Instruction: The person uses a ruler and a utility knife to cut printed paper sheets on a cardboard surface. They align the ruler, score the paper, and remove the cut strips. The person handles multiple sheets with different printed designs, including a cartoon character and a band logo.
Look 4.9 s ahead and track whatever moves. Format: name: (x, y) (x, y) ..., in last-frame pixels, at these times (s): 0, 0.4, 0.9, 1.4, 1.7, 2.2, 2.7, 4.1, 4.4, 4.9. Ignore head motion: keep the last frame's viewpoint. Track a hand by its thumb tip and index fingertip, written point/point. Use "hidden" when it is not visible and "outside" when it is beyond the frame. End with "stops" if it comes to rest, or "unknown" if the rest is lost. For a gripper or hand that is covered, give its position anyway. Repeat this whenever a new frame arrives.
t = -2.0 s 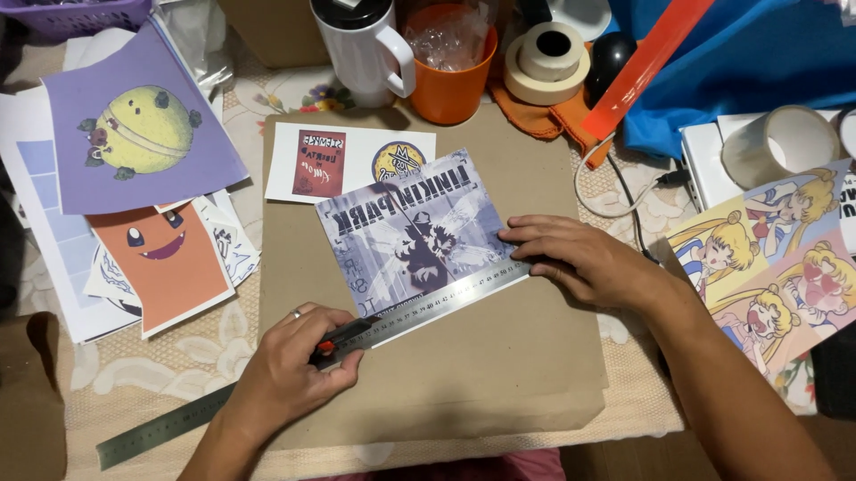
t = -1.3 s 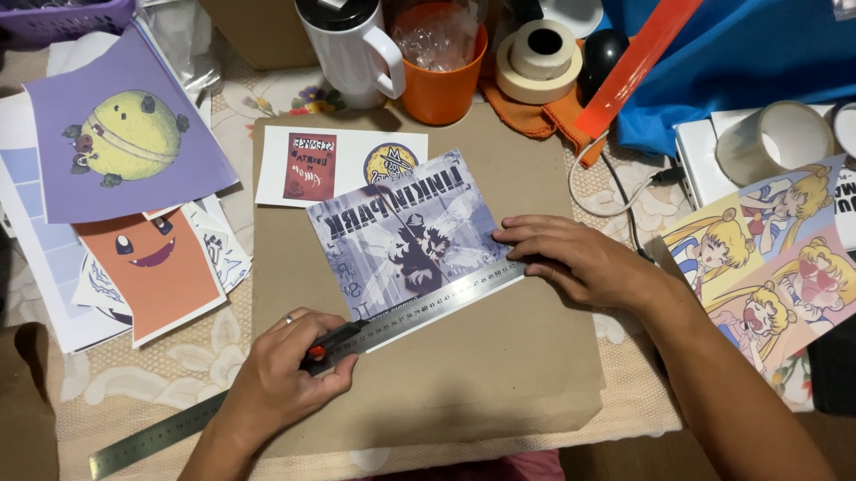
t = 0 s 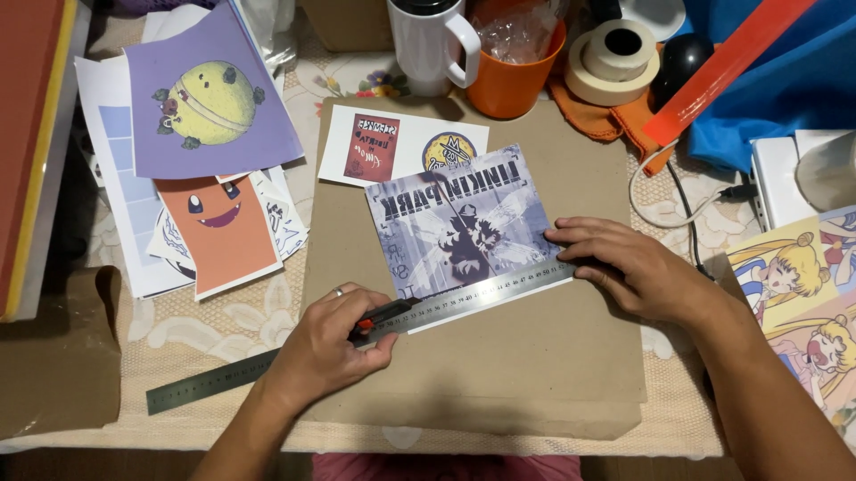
steel ruler: (395, 323) (395, 324) (393, 324) (392, 324) (392, 323) (392, 323) (403, 323) (420, 318) stops
black and red utility knife: (379, 318) (379, 320) (381, 325) (382, 326) (382, 325) (382, 324) (410, 327) (522, 295) stops
left hand: (391, 337)/(385, 310) (392, 337)/(387, 309) (396, 337)/(391, 313) (393, 337)/(394, 313) (396, 337)/(391, 314) (394, 337)/(391, 314) (400, 338)/(401, 322) (523, 313)/(525, 282) (518, 311)/(528, 284) (492, 312)/(535, 283)

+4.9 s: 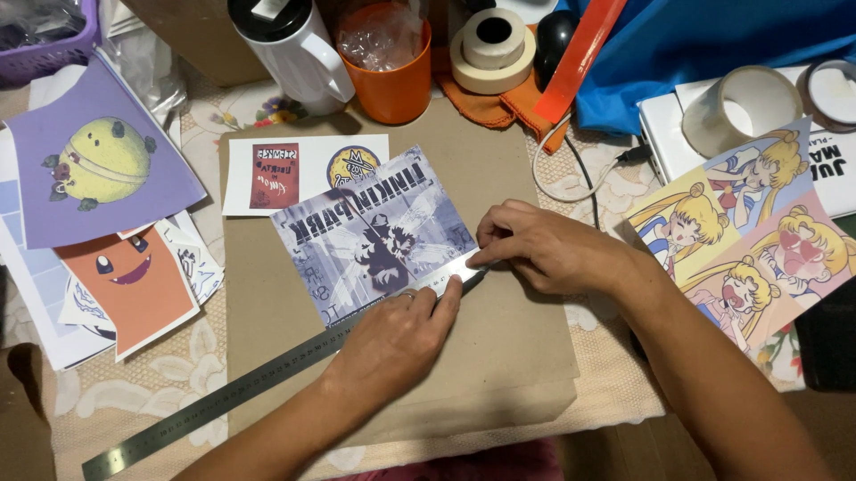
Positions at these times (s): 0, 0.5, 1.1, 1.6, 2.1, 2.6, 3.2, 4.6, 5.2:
steel ruler: (342, 335) (341, 334) (338, 337) (334, 339) (326, 345) (322, 345) (323, 341) (338, 339) (329, 344)
black and red utility knife: (447, 297) (450, 297) (444, 302) (433, 305) (415, 316) (406, 319) (394, 325) (282, 392) (307, 369)
left hand: (420, 316)/(455, 280) (424, 321)/(464, 282) (417, 325)/(461, 282) (399, 331)/(449, 289) (375, 338)/(426, 302) (367, 342)/(420, 305) (357, 351)/(409, 311) (251, 420)/(292, 381) (305, 383)/(304, 381)
right hand: (503, 256)/(471, 266) (497, 264)/(469, 269) (505, 268)/(467, 271) (506, 270)/(470, 271) (502, 271)/(468, 269) (509, 279)/(448, 272) (504, 285)/(443, 277) (515, 296)/(448, 282) (463, 307)/(442, 282)

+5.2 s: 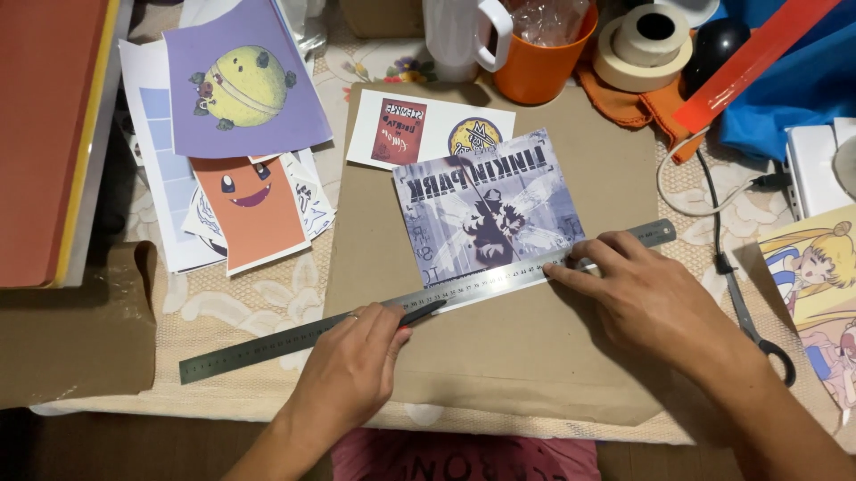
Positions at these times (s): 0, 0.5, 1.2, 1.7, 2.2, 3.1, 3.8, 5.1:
black and red utility knife: (405, 319) (418, 318) (428, 317) (439, 334) (474, 303) (476, 328) (480, 324) (447, 306)
thin white paper strip: (495, 294) (495, 294) (495, 294) (495, 294) (495, 294) (575, 315) (603, 322) (553, 334)
left hand: (402, 331)/(399, 330) (403, 327)/(411, 321) (392, 336)/(422, 308) (423, 341)/(431, 330) (439, 316)/(467, 291) (444, 334)/(467, 326) (476, 337)/(479, 320) (442, 322)/(444, 305)
right hand: (568, 293)/(546, 265) (576, 290)/(547, 264) (576, 293)/(547, 265) (579, 292)/(546, 263) (595, 294)/(546, 261) (613, 305)/(567, 264) (581, 332)/(591, 341) (593, 351)/(598, 350)

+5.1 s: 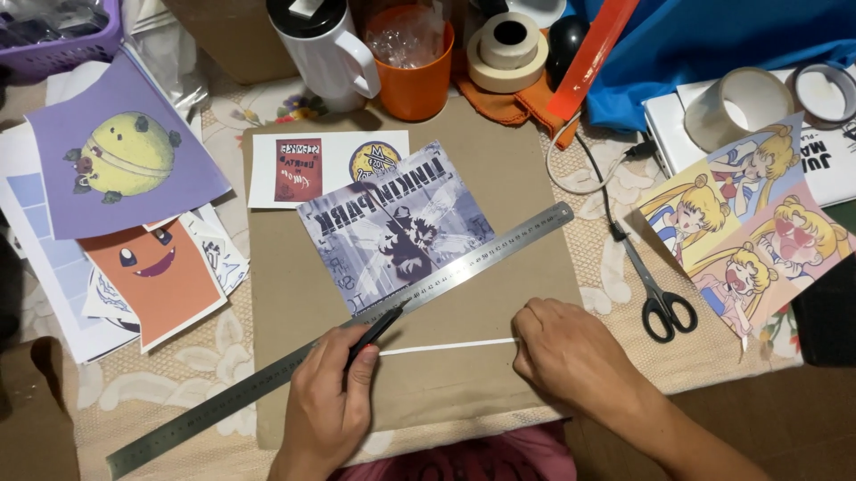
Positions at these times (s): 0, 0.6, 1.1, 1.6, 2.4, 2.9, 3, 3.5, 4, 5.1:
black and red utility knife: (372, 334) (355, 341) (391, 333) (389, 337) (383, 332) (376, 336) (378, 338) (377, 338) (366, 336) (353, 328)
thin white paper strip: (448, 346) (704, 343) (831, 300) (808, 307) (751, 174) (680, 9) (622, 39) (624, 56) (604, 359) outside
left hand: (368, 352)/(370, 334) (358, 355)/(357, 335) (390, 351)/(388, 330) (390, 353)/(391, 334) (384, 347)/(385, 331) (379, 352)/(382, 333) (381, 354)/(385, 333) (378, 355)/(384, 334) (369, 349)/(372, 332) (358, 341)/(361, 328)
right hand: (528, 341)/(531, 340) (710, 346)/(734, 351) (733, 356)/(753, 349) (742, 354)/(758, 348) outside (743, 72)/(741, 72) (699, 96)/(697, 98) (714, 141)/(691, 144) (713, 293)/(695, 324) outside

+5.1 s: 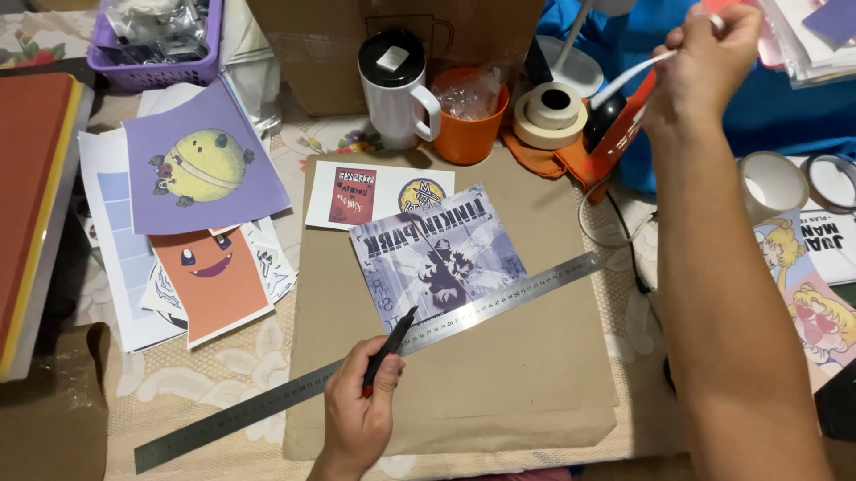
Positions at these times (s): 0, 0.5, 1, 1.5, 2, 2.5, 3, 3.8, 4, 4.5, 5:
steel ruler: (385, 351) (385, 351) (385, 351) (385, 351) (371, 367) (377, 383) stops
black and red utility knife: (389, 347) (391, 343) (392, 346) (364, 345) (318, 334) (318, 318) (299, 338) stops
Linkin Park print: (440, 266) (440, 266) (440, 266) (440, 266) (440, 266) (440, 266) (447, 272) (528, 273) (520, 272) (518, 273) (530, 259)
purple print with round yellow character: (203, 163) (203, 163) (203, 163) (203, 163) (203, 163) (203, 163) (203, 163) (203, 163) (202, 163) (107, 147) (366, 244)
thin white paper strip: (635, 72) (576, 62) hidden hidden hidden hidden hidden hidden hidden hidden hidden
left hand: (393, 360)/(395, 349) (396, 360)/(397, 347) (397, 361)/(397, 346) (374, 357)/(375, 340) (322, 342)/(311, 315) (323, 331)/(313, 321) (386, 340)/(370, 315) (192, 255)/(131, 239) (162, 214)/(111, 211) outside (230, 170)/(214, 136)
right hand: (695, 11)/(713, 19) (609, 29)/(611, 24) (617, 37)/(639, 5) (555, 278)/(525, 244) (534, 322)/(529, 299) (521, 301)/(536, 270) (526, 309)/(519, 272) (569, 338)/(577, 289) (533, 354)/(533, 317) (532, 367)/(530, 336) (480, 357)/(489, 295)

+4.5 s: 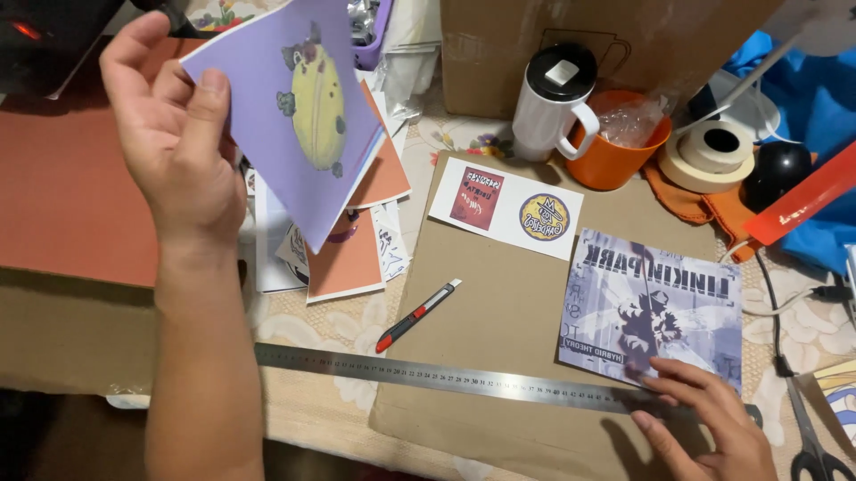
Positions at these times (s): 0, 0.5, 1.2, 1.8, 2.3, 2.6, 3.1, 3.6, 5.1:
steel ruler: (495, 383) (495, 383) (495, 383) (495, 383) (495, 383) (495, 383) (495, 383) (495, 383) (474, 421)
Linkin Park print: (651, 314) (686, 306) (686, 306) (686, 306) (686, 306) (686, 306) (664, 303) (724, 332) outside
purple print with round yellow character: (308, 114) (491, 246) (568, 393) (577, 366) (569, 359) (530, 339) (444, 288) (411, 294) (561, 387)
left hand: (214, 73)/(161, 27) (402, 153)/(393, 119) (530, 346)/(520, 301) (509, 344)/(511, 315) (505, 345)/(503, 314) (466, 340)/(460, 308) (389, 325)/(374, 300) (357, 333)/(340, 313) (457, 459)/(450, 401)
right hand: (639, 414)/(642, 382) (589, 388)/(609, 328) (641, 443)/(657, 399) (676, 423)/(727, 368) (676, 434)/(668, 393) (656, 421)/(659, 375) (679, 337)/(745, 271) (801, 368)/(807, 335) outside/(667, 456)

